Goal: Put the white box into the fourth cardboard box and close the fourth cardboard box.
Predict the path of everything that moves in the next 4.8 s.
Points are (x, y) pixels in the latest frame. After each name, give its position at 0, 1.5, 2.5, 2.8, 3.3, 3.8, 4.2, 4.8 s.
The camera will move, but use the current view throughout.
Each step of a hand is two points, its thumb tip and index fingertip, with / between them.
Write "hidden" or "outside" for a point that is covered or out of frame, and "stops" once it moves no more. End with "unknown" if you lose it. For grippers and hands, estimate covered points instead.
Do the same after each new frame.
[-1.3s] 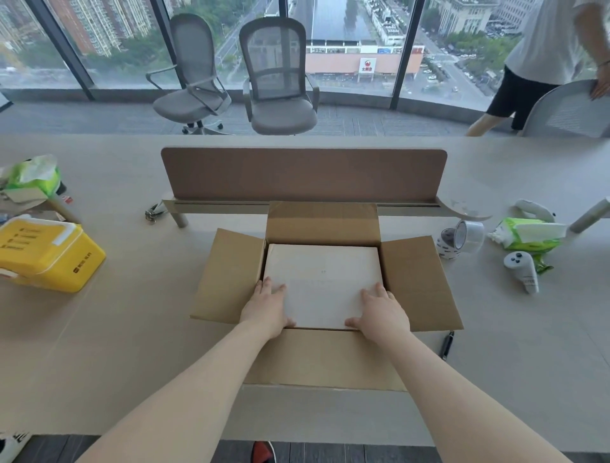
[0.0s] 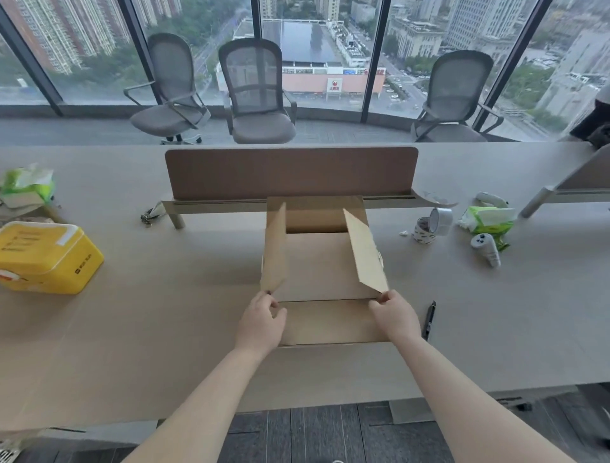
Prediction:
left hand: (282, 307)/(276, 308) (298, 253)/(274, 244) (288, 218)/(277, 216) (286, 213)/(272, 208) (287, 208)/(268, 193) (293, 252)/(288, 256) (298, 273)/(293, 257) (329, 256)/(326, 250)
right hand: (376, 303)/(379, 303) (363, 250)/(372, 251) (355, 218)/(362, 217) (348, 214)/(359, 211) (364, 209)/(377, 191) (360, 245)/(360, 252) (342, 264)/(352, 261) (365, 259)/(369, 252)

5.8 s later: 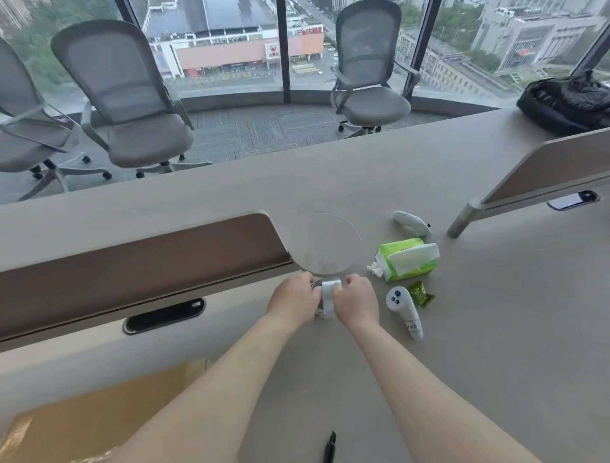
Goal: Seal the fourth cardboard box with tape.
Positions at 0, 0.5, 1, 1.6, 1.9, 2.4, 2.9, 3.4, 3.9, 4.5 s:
roll of clear tape: (330, 298) (331, 302) (333, 300) (297, 334) (217, 393) outside outside outside outside outside
left hand: (316, 285)/(310, 286) (323, 280)/(319, 293) (322, 277)/(318, 284) (278, 309)/(270, 299) (174, 379)/(164, 390) outside outside outside outside outside
right hand: (342, 286)/(344, 289) (337, 279)/(340, 278) (340, 275)/(338, 277) (290, 306)/(285, 309) (198, 371)/(184, 382) outside outside outside outside outside

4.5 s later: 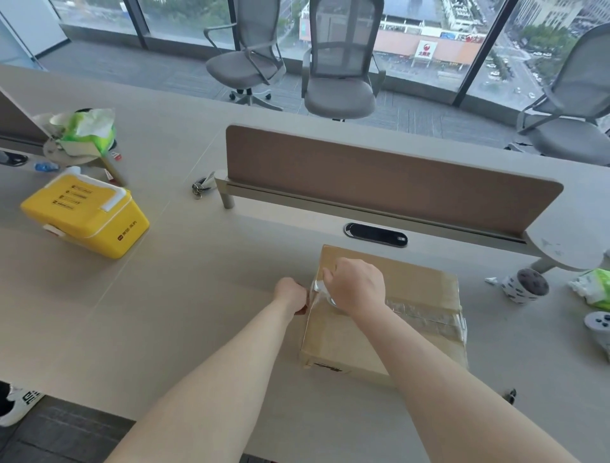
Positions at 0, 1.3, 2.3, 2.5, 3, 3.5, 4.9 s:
roll of clear tape: (334, 291) (364, 300) (406, 306) (406, 308) (436, 315) (466, 320) (486, 336)
left hand: (300, 292)/(304, 291) (339, 313)/(319, 277) (355, 309)/(335, 273) (366, 314)/(343, 274) (400, 325)/(369, 278) (417, 331)/(382, 283) (465, 344)/(427, 297)
right hand: (332, 264)/(342, 278) (354, 285)/(372, 297) (399, 288)/(406, 289) (401, 290)/(410, 300) (434, 295)/(438, 301) (461, 302)/(459, 300) (477, 319)/(486, 329)

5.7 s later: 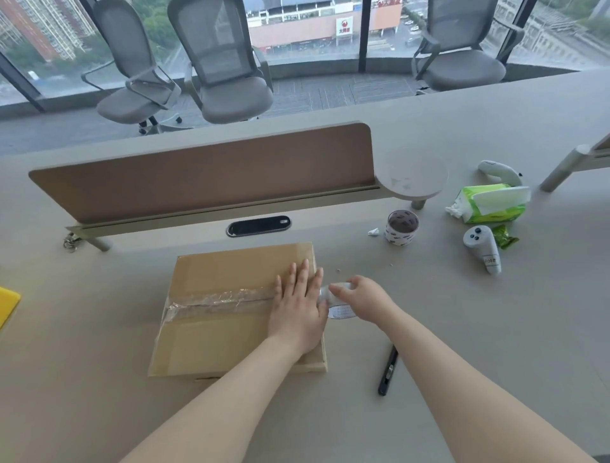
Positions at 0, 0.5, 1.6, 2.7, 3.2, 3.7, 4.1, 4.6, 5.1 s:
roll of clear tape: (340, 301) (336, 300) (352, 305) (345, 303) (348, 301) (362, 293) (364, 292) (372, 280) (382, 296)
black utility knife: (388, 371) (388, 371) (392, 361) (389, 328) (376, 326) (353, 313) (355, 311) (387, 336) (385, 350)
left hand: (325, 294)/(317, 265) (320, 296)/(315, 263) (357, 306)/(345, 290) (344, 301)/(335, 293) (341, 302)/(342, 296) (354, 293)/(362, 295) (355, 291)/(363, 294) (360, 286)/(365, 285) (363, 297)/(372, 298)
right hand: (332, 283)/(350, 279) (323, 289)/(345, 291) (386, 338)/(388, 343) (370, 332)/(374, 321) (358, 318)/(361, 315) (343, 315)/(342, 313) (348, 311)/(348, 312) (380, 341)/(379, 344) (384, 349)/(383, 343)

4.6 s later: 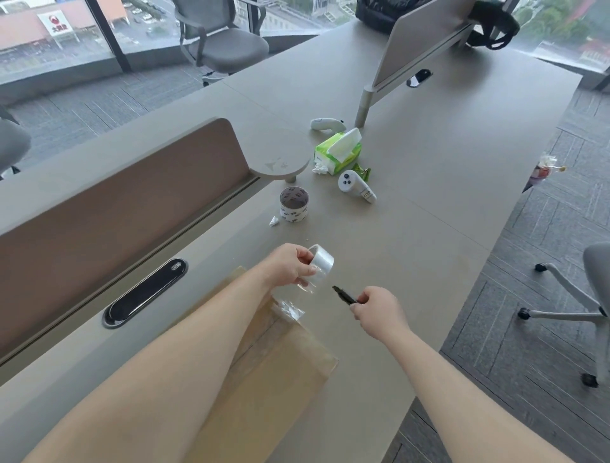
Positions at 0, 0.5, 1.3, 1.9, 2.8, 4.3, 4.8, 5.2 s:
roll of clear tape: (319, 262) (330, 270) (338, 268) (319, 251) (307, 194) (309, 187) stops
left hand: (313, 274)/(316, 270) (319, 281)/(326, 276) (315, 267)/(343, 255) (296, 222)/(304, 208) (295, 168)/(293, 173) (290, 175)/(287, 183) (273, 299)/(268, 291) (291, 340)/(259, 306)
right hand: (357, 305)/(358, 308) (353, 309)/(350, 306) (350, 271)/(346, 258) (318, 228)/(305, 225) (308, 161)/(307, 165) (319, 161)/(323, 167) (295, 277)/(306, 289) (285, 314)/(282, 323)

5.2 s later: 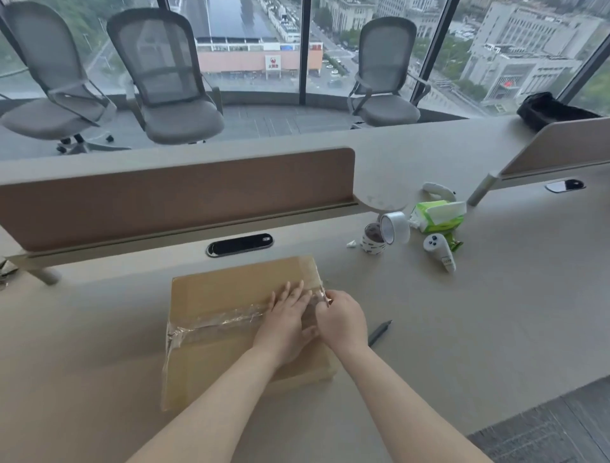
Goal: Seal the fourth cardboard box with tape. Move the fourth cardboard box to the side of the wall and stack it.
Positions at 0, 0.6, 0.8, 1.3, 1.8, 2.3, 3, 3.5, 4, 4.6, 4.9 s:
brown cardboard box: (248, 329) (248, 329) (248, 329) (248, 329) (258, 327) (253, 331) (226, 355) outside hidden hidden hidden
left hand: (319, 322)/(310, 285) (323, 323)/(310, 286) (321, 322)/(310, 287) (295, 312)/(275, 285) (201, 333)/(177, 337) (198, 333)/(182, 336) (158, 398)/(95, 400) unknown
right hand: (325, 298)/(319, 304) (318, 298)/(315, 308) (321, 295)/(317, 306) (311, 302)/(320, 302) (289, 301)/(324, 300) (294, 318)/(329, 301) (271, 333)/(291, 296) outside unknown

